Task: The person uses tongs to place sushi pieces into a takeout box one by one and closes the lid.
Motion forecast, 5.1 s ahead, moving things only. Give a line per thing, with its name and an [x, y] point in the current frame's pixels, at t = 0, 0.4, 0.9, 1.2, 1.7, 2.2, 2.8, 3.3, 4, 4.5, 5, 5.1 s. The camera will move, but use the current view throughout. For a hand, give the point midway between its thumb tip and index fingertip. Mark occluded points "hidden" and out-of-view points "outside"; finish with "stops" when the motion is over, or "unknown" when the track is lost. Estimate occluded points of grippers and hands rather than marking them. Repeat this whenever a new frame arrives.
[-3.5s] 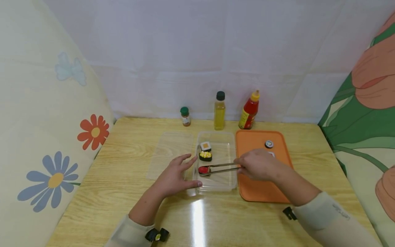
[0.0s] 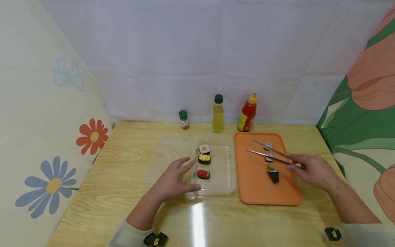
metal tongs: [278, 156] [281, 155] [287, 155] [288, 156] [290, 157] [289, 157] [283, 156] [277, 155] [270, 151] [262, 147] [252, 147] [250, 147]
small round maki roll: [267, 146] [267, 146] [267, 146] [267, 146] [267, 146] [266, 146] [258, 146] [250, 146] [242, 144] [235, 141] [226, 144] [224, 144]
right hand: [273, 161] [277, 160] [284, 161] [285, 162] [286, 164] [285, 163] [279, 162] [273, 161] [266, 158] [259, 153] [249, 152] [248, 152]

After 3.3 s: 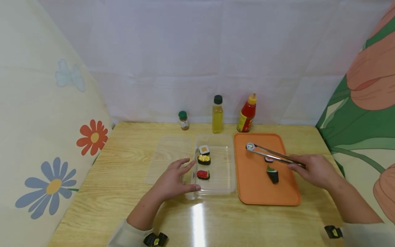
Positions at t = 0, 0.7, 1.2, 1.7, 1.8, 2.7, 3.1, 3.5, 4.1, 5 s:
metal tongs: [276, 156] [269, 152] [262, 147] [251, 148] [250, 148] [242, 146] [239, 145] [237, 143] [232, 140] [231, 140]
small round maki roll: [250, 147] [242, 144] [234, 141] [226, 144] [224, 144] [217, 146] stops
right hand: [273, 162] [266, 158] [258, 154] [249, 153] [247, 152] [240, 149] [237, 146] [235, 142] [230, 139] [230, 140]

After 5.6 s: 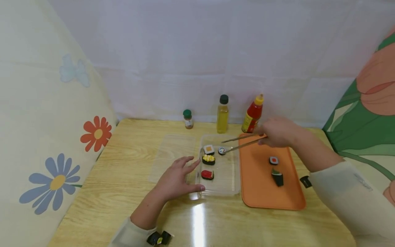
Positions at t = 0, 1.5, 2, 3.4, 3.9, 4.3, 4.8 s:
metal tongs: [243, 141] [277, 157] [287, 161] [302, 169] [303, 169] [303, 168] [301, 165]
right hand: [242, 140] [276, 160] [285, 166] [297, 174] stops

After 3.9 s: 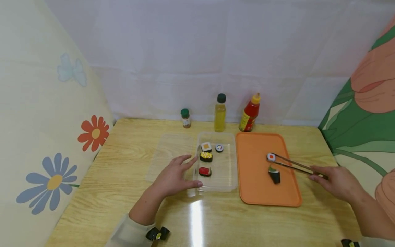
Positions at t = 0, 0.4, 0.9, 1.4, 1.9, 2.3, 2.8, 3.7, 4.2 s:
metal tongs: [299, 167] [299, 166] [297, 163] [294, 160] [288, 156] [281, 153] [273, 149] [259, 150] [251, 150]
square maki with red center: [271, 157] [271, 156] [269, 153] [264, 151] [257, 147] [250, 145] [242, 144] [228, 148] [223, 151]
right hand: [294, 172] [294, 171] [294, 169] [290, 166] [284, 161] [278, 158] [269, 154] [255, 154] [248, 152]

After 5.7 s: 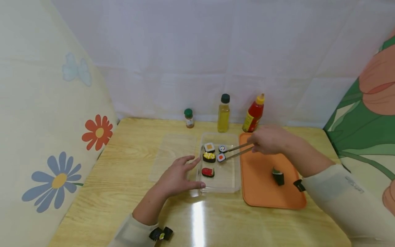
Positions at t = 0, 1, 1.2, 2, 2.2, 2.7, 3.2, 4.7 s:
metal tongs: [239, 150] [242, 151] [244, 151] [255, 157] [259, 158] [269, 162] [281, 169] [310, 192]
right hand: [238, 151] [241, 150] [242, 150] [254, 158] [258, 161] [269, 166] [281, 175] [307, 198]

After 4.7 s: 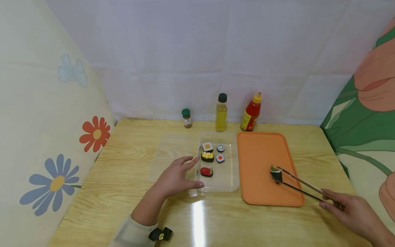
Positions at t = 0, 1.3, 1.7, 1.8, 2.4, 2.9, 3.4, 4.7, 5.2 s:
metal tongs: [308, 189] [309, 190] [304, 186] [303, 184] [292, 176] [285, 170] [277, 167] [253, 163] [247, 163]
cone-shaped sushi hand roll: [276, 175] [276, 173] [272, 169] [271, 168] [260, 162] [251, 157] [243, 157] [225, 165] [222, 169]
right hand: [305, 195] [306, 196] [302, 192] [301, 190] [289, 182] [283, 176] [276, 172] [253, 164] [246, 162]

